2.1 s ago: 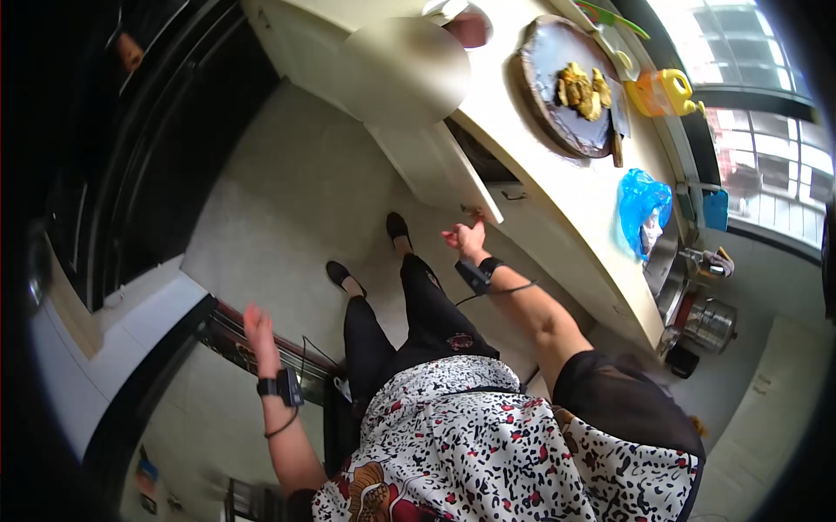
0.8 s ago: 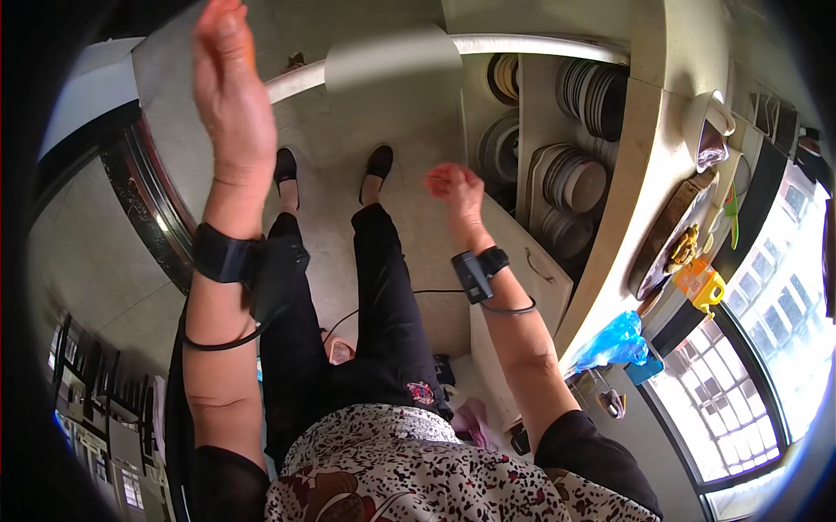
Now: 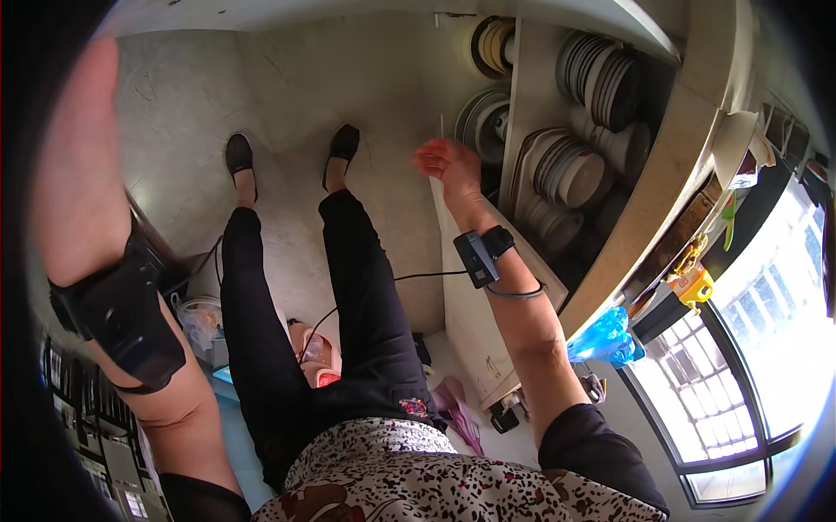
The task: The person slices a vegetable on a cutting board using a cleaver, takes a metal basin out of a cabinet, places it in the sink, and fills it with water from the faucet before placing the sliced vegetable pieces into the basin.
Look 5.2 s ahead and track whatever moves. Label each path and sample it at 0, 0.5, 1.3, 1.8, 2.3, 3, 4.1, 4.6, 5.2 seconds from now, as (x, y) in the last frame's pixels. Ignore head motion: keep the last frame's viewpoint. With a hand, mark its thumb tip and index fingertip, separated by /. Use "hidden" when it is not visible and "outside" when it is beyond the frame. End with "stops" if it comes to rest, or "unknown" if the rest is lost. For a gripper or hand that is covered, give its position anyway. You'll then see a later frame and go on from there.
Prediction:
cream cabinet door with metal handle: (549, 8) (393, 0) (505, 121) (584, 190) (584, 190) hidden hidden hidden hidden
cream cabinet door with metal handle: hidden hidden hidden (472, 346) (472, 346) (472, 346) (468, 356) (448, 357) (441, 367)
right hand: (448, 139)/(430, 143) (419, 162)/(400, 169) (486, 314)/(470, 317) (471, 371)/(465, 367) (453, 396)/(453, 393) (480, 395)/(480, 393) (471, 382)/(468, 385) (447, 389)/(439, 389) (488, 373)/(486, 368)

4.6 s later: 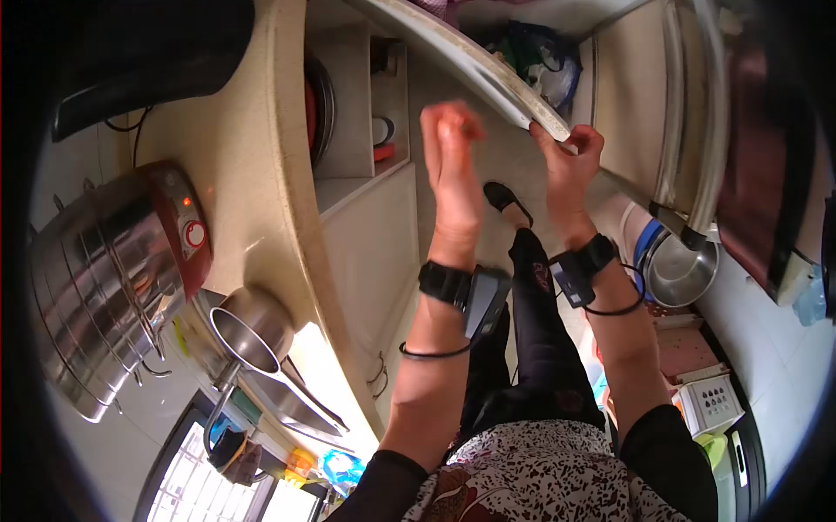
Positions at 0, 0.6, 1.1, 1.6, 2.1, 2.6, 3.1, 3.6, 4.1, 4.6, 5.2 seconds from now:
cream cabinet door with metal handle: (468, 65) (509, 85) (531, 80) (528, 77) (519, 88) (520, 97) (519, 97) (459, 78) (452, 77) (454, 77) (385, 109)
perforated steel colander: (311, 111) (311, 111) (285, 98) (294, 101) (350, 118) (423, 131) (415, 121) (434, 80) (440, 94) (447, 109) hidden
left hand: (444, 121)/(466, 123) (445, 51)/(486, 80) (430, 69)/(482, 75) (428, 67)/(479, 74) (451, 76)/(484, 78) (465, 98)/(490, 73) (469, 104)/(489, 79) (470, 91)/(502, 71) (445, 83)/(468, 67) (490, 216)/(510, 172) (454, 185)/(438, 155)
right hand: (538, 125)/(572, 128) (328, 168)/(336, 155) (273, 133)/(289, 132) (308, 134)/(314, 134) (397, 147)/(400, 156) (475, 157)/(475, 167) (476, 140)/(471, 141) (418, 107)/(462, 83) (415, 86)/(467, 71) (605, 240)/(594, 239) (659, 272)/(653, 272)

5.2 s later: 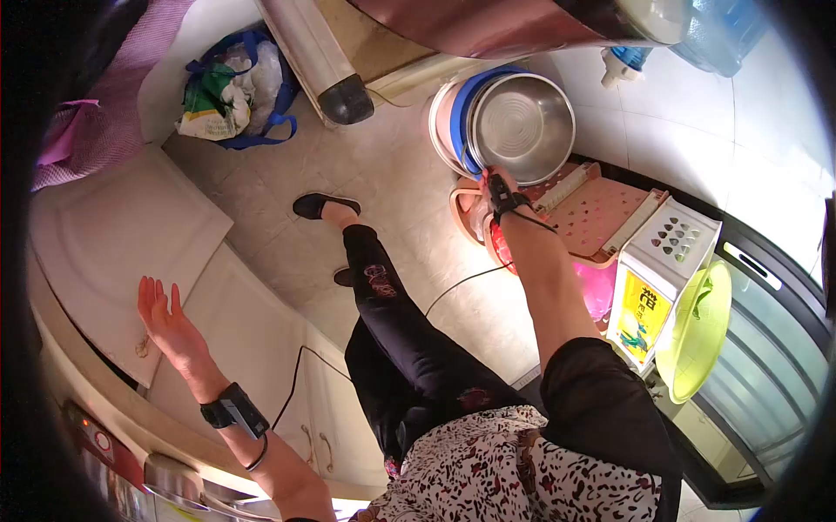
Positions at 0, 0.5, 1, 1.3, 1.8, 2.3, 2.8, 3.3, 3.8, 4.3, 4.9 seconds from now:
cream cabinet door with metal handle: (124, 254) (110, 267) (110, 267) (110, 267) (110, 267) (110, 267) hidden hidden hidden hidden hidden
stainless steel basin: (522, 128) (534, 130) (460, 191) (385, 282) outside outside outside outside outside outside outside
steel ladle pot with long handle: (172, 480) (172, 480) (172, 480) (172, 480) (172, 480) (172, 480) (172, 480) (172, 480) (152, 485) (114, 458) (113, 482)
left hand: (158, 296)/(143, 277) (239, 318)/(222, 289) (274, 404)/(257, 376) (307, 462)/(290, 440) outside/(337, 507) (373, 514)/(357, 509) outside outside outside outside outside
right hand: (491, 164)/(484, 169) (540, 170)/(532, 165) (488, 248)/(482, 246) (465, 313)/(458, 314) (439, 455)/(455, 433) outside/(414, 498) outside outside (232, 508)/(236, 510) (193, 499)/(201, 504) unknown

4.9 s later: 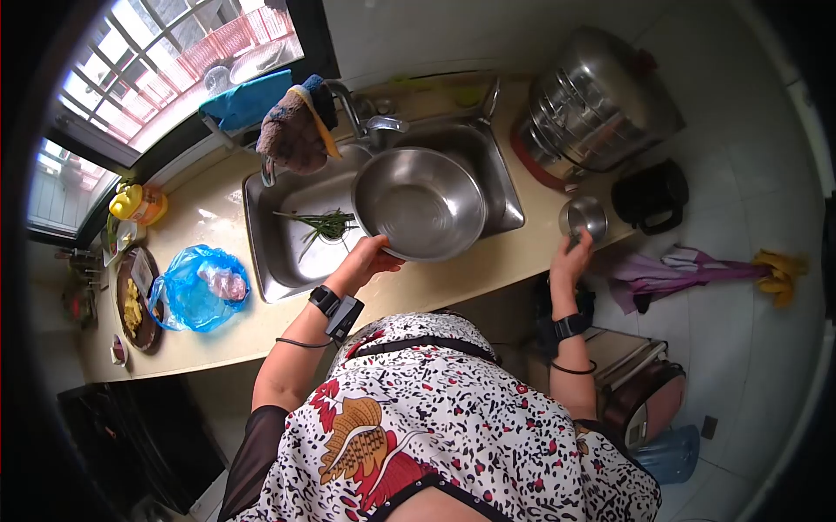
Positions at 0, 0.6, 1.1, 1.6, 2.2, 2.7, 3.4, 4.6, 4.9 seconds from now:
stainless steel basin: (419, 204) (430, 188) (435, 181) (439, 184) (452, 182) (442, 184) (440, 181) (442, 191) (441, 192)
left hand: (387, 237)/(401, 247) (401, 219)/(412, 228) (409, 209)/(418, 218) (414, 212)/(422, 219) (409, 209)/(405, 212) (415, 167)/(406, 175) (401, 167)/(396, 175) (354, 246)/(349, 242) (315, 285)/(311, 281)
right hand: (565, 236)/(583, 230) (481, 138)/(496, 118) (486, 135)/(490, 112) (493, 181)/(503, 180) (498, 200)/(502, 209) (489, 211)/(490, 204) (483, 212)/(481, 209) (469, 204)/(479, 199) (453, 210)/(461, 208)

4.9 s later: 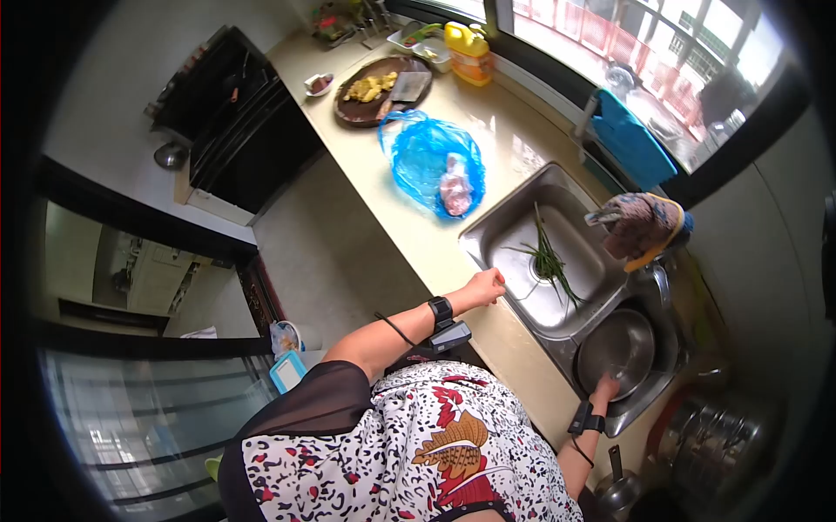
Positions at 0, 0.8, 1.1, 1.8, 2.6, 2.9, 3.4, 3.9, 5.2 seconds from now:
cleaver with wooden handle: (406, 89) (406, 89) (406, 89) (406, 89) (410, 92) (421, 96) (417, 87) (425, 103) (386, 108)
left hand: (502, 291)/(502, 282) (442, 298)/(443, 294) (461, 292)/(462, 289) (412, 231)/(411, 222) (334, 138)/(334, 129) (338, 118)/(334, 107) (349, 102)/(357, 74) (355, 101)/(367, 71) (363, 96)/(378, 73)
right hand: (603, 372)/(607, 377) (605, 387)/(602, 384) (612, 382)/(609, 380) (562, 293)/(564, 287) (366, 108)/(377, 99) (387, 100)/(397, 93) (385, 79)/(395, 79) (403, 93)/(400, 101) (364, 99)/(360, 107)

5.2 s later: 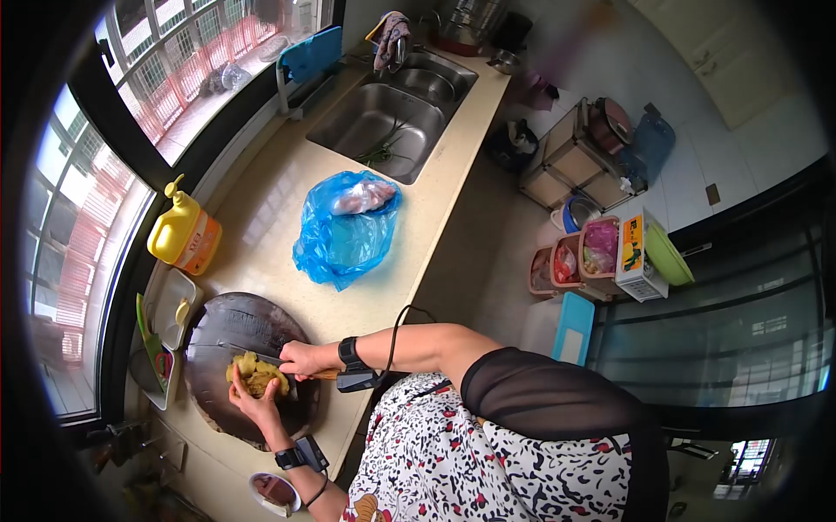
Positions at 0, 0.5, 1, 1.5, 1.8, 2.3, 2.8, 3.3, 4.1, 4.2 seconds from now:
cleaver with wooden handle: (270, 364) (301, 329) (451, 195) (492, 115) (490, 95) (465, 64) (465, 70) (450, 86) (333, 248) (312, 275)
yellow-green sliced vegetable pieces: (256, 375) (274, 341) (407, 200) (462, 124) (467, 109) (441, 76) (429, 91) stops
left hand: (273, 383)/(232, 366) (304, 352)/(257, 321) (455, 207)/(429, 167) (488, 125)/(479, 96) (488, 105)/(477, 83) (456, 66)/(445, 55) (445, 83)/(433, 80) (409, 128)/(403, 127) (364, 250)/(352, 254) (353, 273)/(344, 282)
right hand: (281, 370)/(295, 373) (313, 335)/(326, 342) (463, 199)/(468, 212) (498, 125)/(500, 133) (495, 103)/(496, 109) (468, 69)/(469, 72) (473, 74)/(477, 77) (475, 85)/(477, 88) (370, 232)/(372, 240) (351, 258)/(353, 265)

